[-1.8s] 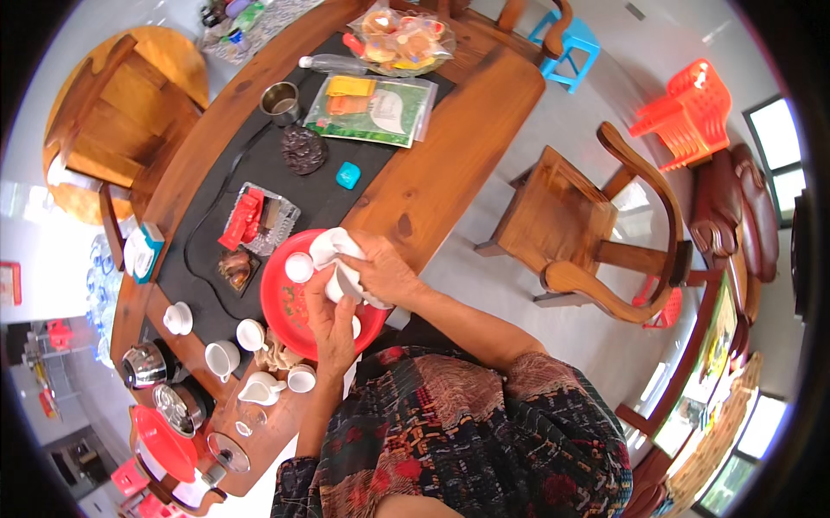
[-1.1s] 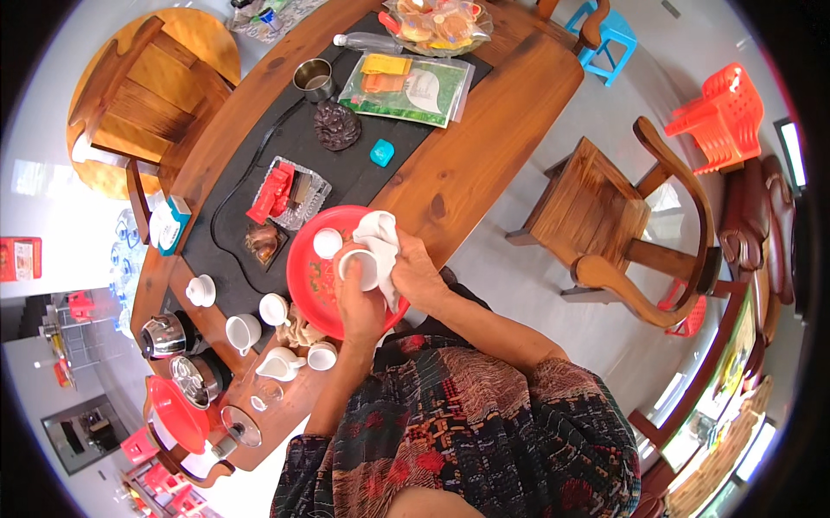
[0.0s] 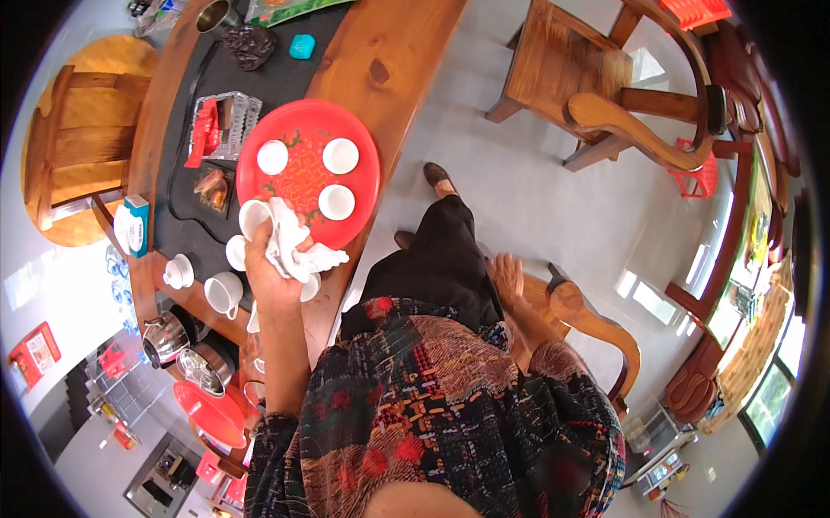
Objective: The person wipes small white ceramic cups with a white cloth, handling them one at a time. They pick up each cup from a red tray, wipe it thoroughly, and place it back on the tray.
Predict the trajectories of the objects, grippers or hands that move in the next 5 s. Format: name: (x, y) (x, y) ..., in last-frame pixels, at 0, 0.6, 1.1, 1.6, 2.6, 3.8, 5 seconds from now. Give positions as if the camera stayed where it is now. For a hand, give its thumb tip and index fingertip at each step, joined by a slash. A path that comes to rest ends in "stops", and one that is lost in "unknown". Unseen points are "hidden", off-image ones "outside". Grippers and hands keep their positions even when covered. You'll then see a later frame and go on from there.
white cloth: (296, 246) (295, 228) (276, 207) (265, 185) (297, 210) (321, 202) (281, 218)
small white ceramic cup: (257, 219) (255, 200) (241, 183) (232, 171) (269, 212) (286, 213) (285, 218)
wooden armchair: (571, 324) (541, 307) (548, 280) (554, 235) hidden (440, 395) (440, 395)
left hand: (266, 219)/(272, 203) (266, 205)/(265, 183) (249, 187)/(251, 164) (242, 174)/(237, 151) (271, 209)/(275, 194) (282, 229)/(275, 209) (278, 239)/(266, 211)
right hand: (492, 274)/(493, 260) (556, 291)/(551, 286) (554, 292)/(554, 286) (568, 255)/(563, 251) (565, 215)/(568, 211) (532, 140)/(536, 135) (307, 204)/(274, 225)

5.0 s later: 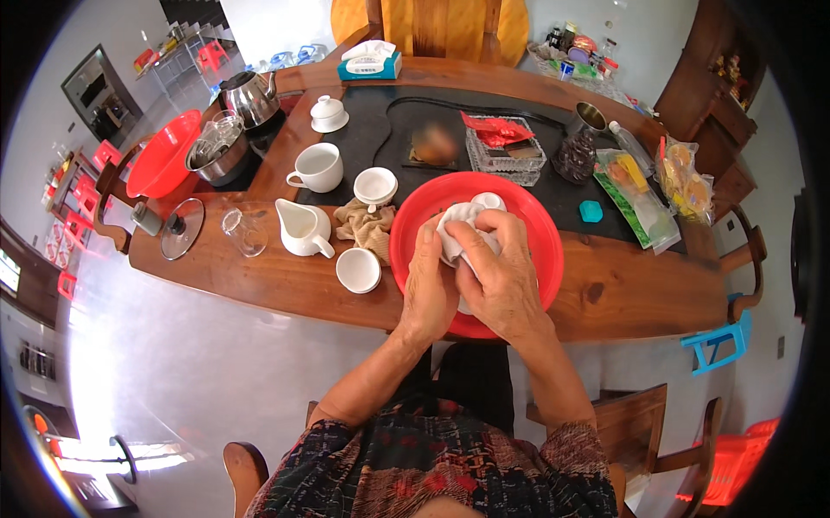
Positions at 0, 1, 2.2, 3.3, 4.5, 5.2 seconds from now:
white cloth: (463, 231) (474, 298) (488, 270) (453, 341) (493, 330) (505, 328)
small white ceramic cup: (454, 236) (436, 245) (454, 287) (420, 262) (452, 206) (458, 212)
left hand: (432, 230)/(454, 211) (407, 230)/(425, 223) (430, 253)/(456, 262) (405, 240)/(428, 242) (445, 205)/(446, 174) (487, 319)/(488, 276)
right hand: (478, 259)/(459, 223) (494, 289)/(479, 268) (488, 278)/(493, 246) (471, 346)/(471, 313) (489, 343)/(493, 309) (511, 345)/(516, 310)

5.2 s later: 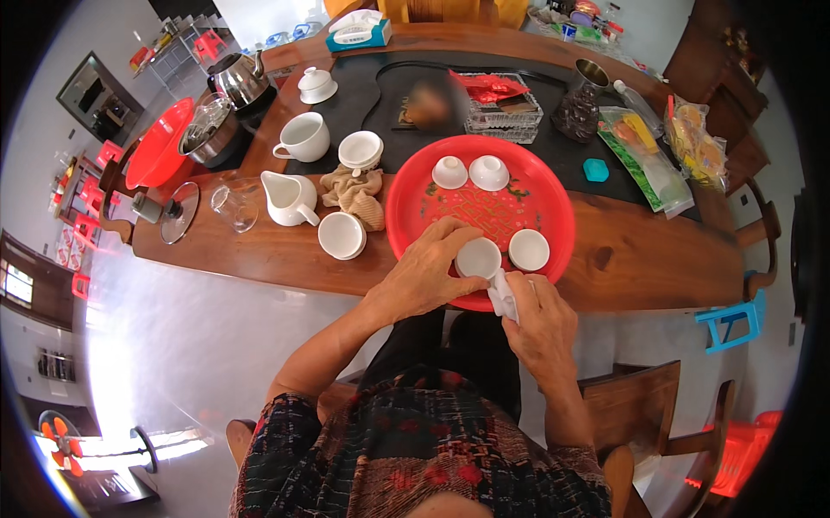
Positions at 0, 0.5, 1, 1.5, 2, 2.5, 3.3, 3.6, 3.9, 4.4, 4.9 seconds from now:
white cloth: (502, 295) (532, 304) (545, 320) (535, 320) (500, 250) (468, 244) (465, 292) (479, 282) (485, 302) (454, 271) (489, 235)
small white ceramic cup: (477, 258) (475, 238) (396, 190) (402, 207) (408, 224) (430, 240) (441, 259) (448, 264) (455, 265) (445, 247) (443, 259)
left hand: (482, 286)/(482, 238) (485, 268)/(477, 226) (403, 214)/(410, 155) (323, 230)/(352, 190) (412, 247)/(409, 191) (442, 268)/(421, 214) (452, 267)/(453, 237) (466, 276)/(454, 243) (470, 279)/(466, 251) (437, 248)/(464, 222) (427, 238)/(457, 233)
right hand: (510, 315)/(513, 276) (527, 315)/(541, 279) (541, 327)/(560, 294) (531, 328)/(550, 293) (502, 269)/(521, 220) (475, 257)/(469, 219) (462, 292)/(459, 264) (458, 275)/(471, 251) (490, 271)/(481, 257) (452, 294)/(459, 253) (494, 236)/(498, 211)

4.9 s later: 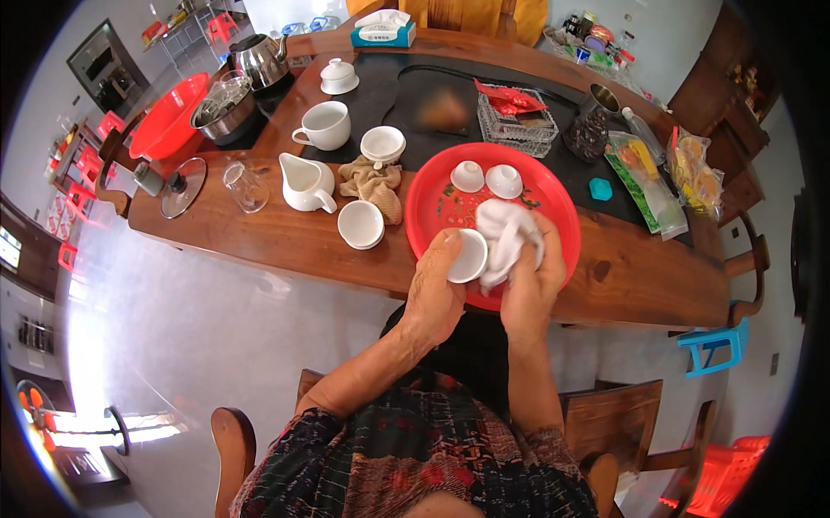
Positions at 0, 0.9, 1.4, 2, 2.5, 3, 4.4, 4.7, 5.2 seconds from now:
white cloth: (507, 237) hidden hidden (558, 237) (515, 241) (494, 259) (498, 298) (486, 295) (519, 291)
small white ceramic cup: (464, 255) hidden hidden (484, 241) (485, 257) (474, 233) (490, 249) (477, 229) (500, 252)
left hand: (448, 234)/(475, 232) (462, 236)/(468, 227) (475, 263)/(486, 246) (470, 249)/(490, 234) (476, 272)/(496, 258) (461, 253)/(479, 239) (468, 264)/(486, 251) (453, 236)/(474, 228) (469, 250)/(488, 233)
right hand: (513, 238)/(517, 215) (448, 302)/(466, 287) (488, 248)/(518, 226) (548, 237)/(565, 208) (531, 221)/(525, 204) (501, 268)/(511, 229) (505, 277)/(512, 244) (481, 303)/(497, 266) (508, 278)/(521, 242)

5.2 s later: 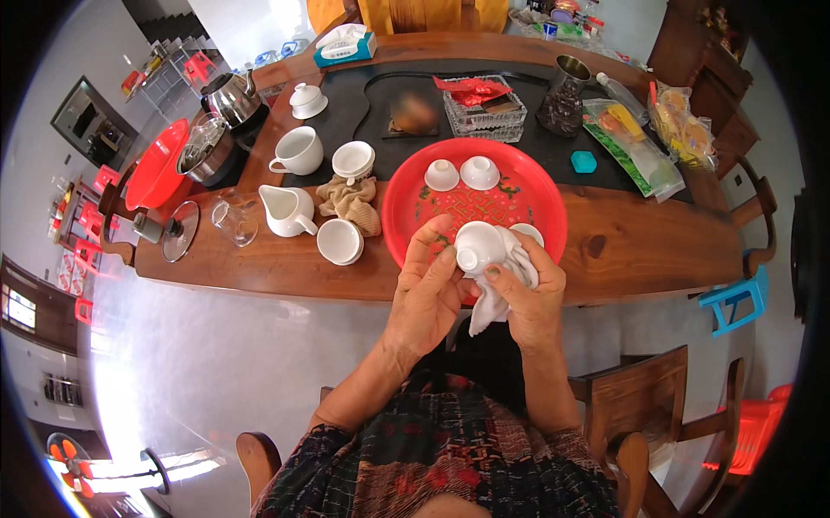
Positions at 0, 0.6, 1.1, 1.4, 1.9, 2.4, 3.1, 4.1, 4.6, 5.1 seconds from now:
white cloth: (503, 282) (495, 285) (488, 280) (509, 312) (560, 307) (559, 305) (536, 306) (483, 277) (544, 275) (535, 289)
small white ceramic cup: (477, 246) (466, 265) (460, 265) (440, 239) (424, 201) stops
small white ceramic cup: (338, 241) (338, 241) (338, 241) (338, 241) (338, 241) (338, 241) (341, 239) (456, 243) (455, 229) (345, 217)
left hand: (442, 250)/(461, 229) (471, 282)/(473, 241) (451, 278)/(464, 239) (449, 258)/(431, 218) (423, 212)/(424, 182) (432, 214)/(430, 175) (364, 253)/(327, 220) (450, 272)/(451, 224) (448, 255)/(462, 203) (366, 245)/(341, 187)
right hand: (488, 271)/(499, 232) (477, 305)/(471, 260) (486, 298)/(476, 256) (506, 315)/(500, 280) (557, 310)/(562, 275) (559, 309)/(562, 272) (540, 307)/(540, 275) (471, 296)/(475, 254) (543, 272)/(549, 242) (535, 286)/(541, 256)

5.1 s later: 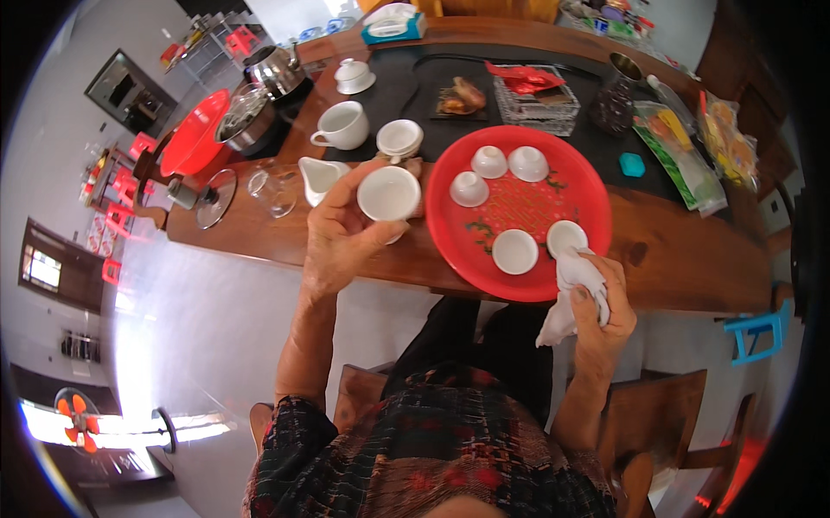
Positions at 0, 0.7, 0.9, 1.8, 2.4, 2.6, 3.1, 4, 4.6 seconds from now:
white cloth: (575, 291) (516, 291) (454, 254) (417, 275) (398, 264) (404, 232) (404, 247) (447, 243) (486, 244)
small white ceramic cup: (389, 196) (361, 201) (365, 217) (384, 255) (369, 218) (373, 223) (436, 229) hidden hidden
left hand: (408, 226)/(386, 164) (365, 224)/(366, 175) (390, 245)/(361, 192) (402, 281)/(380, 231) (378, 238)/(373, 198) (385, 247)/(394, 235) (406, 249)/(425, 233) (422, 251)/(450, 228) (436, 248)/(466, 231)
right hand: (575, 288)/(584, 258) (516, 289)/(519, 256) (457, 254)/(449, 215) (412, 272)/(401, 242) (395, 293)/(392, 252) (412, 258)/(402, 220) (398, 309)/(384, 273) (448, 275)/(447, 248) (487, 261)/(510, 225)

